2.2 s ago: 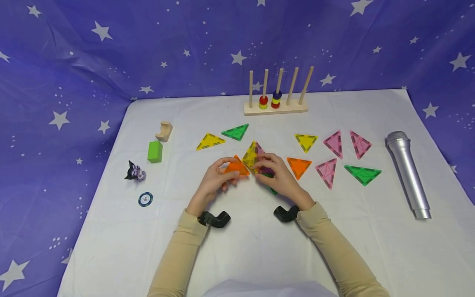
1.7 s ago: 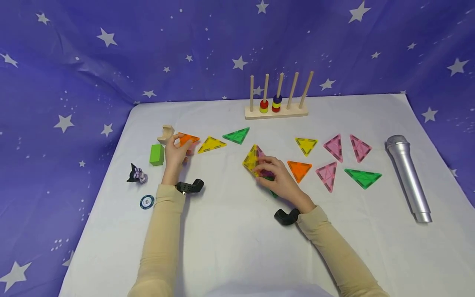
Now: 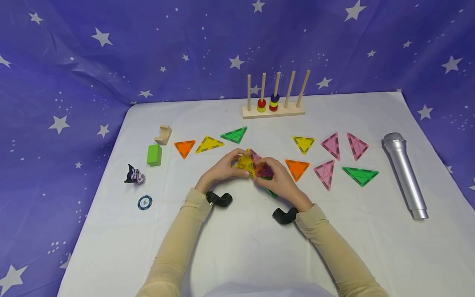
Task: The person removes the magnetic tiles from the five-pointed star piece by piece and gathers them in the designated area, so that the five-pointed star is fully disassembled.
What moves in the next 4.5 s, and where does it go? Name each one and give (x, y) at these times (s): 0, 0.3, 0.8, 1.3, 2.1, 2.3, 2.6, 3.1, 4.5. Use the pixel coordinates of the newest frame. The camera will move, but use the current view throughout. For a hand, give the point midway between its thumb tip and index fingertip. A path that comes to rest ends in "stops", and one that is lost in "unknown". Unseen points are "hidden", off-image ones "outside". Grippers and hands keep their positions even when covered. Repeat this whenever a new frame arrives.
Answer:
yellow right-triangle tile: (246, 163) (247, 163) (245, 163) (243, 163) (229, 156) (219, 161) (222, 165) (219, 163) (219, 163)
left hand: (247, 165) (246, 165) (244, 164) (243, 164) (229, 158) (220, 161) (223, 163) (246, 161) (256, 166)

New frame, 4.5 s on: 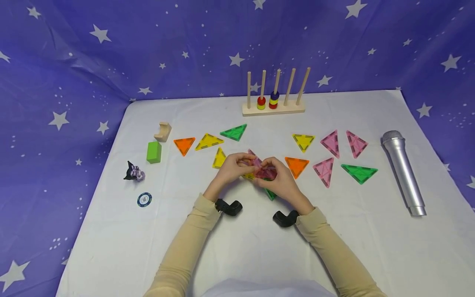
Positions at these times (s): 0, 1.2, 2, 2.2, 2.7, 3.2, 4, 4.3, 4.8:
pink triangle tile: (255, 161) (198, 166) (194, 174) stops
small yellow triangle tile: (249, 176) (249, 176) (251, 176) (253, 173) (252, 170) (252, 151) (269, 132) stops
left hand: (256, 164) (195, 167) (244, 171) (247, 167) (247, 165) (246, 145) (260, 133) (254, 169) (256, 181)

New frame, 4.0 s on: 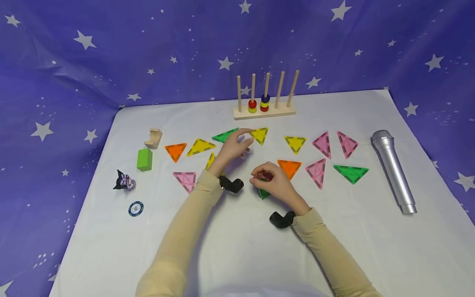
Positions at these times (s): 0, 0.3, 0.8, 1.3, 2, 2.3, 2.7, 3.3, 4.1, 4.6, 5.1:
pink triangle tile: (263, 177) (262, 176) (260, 181) (258, 188) (257, 190) (259, 192) (258, 195) (258, 197) (250, 160) (247, 154) (248, 155)
green triangle tile: (263, 193) (263, 193) (256, 196) (252, 199) (249, 201) (249, 203) (248, 205) (248, 207) stops
left hand: (251, 136) (247, 173) (249, 185) (245, 188) (244, 189) (241, 189) (242, 188) (242, 191) stops
right hand: (250, 179) (250, 178) (247, 181) (252, 189) (253, 191) (256, 190) (259, 195) (258, 198) (250, 159) (245, 154) (250, 177)

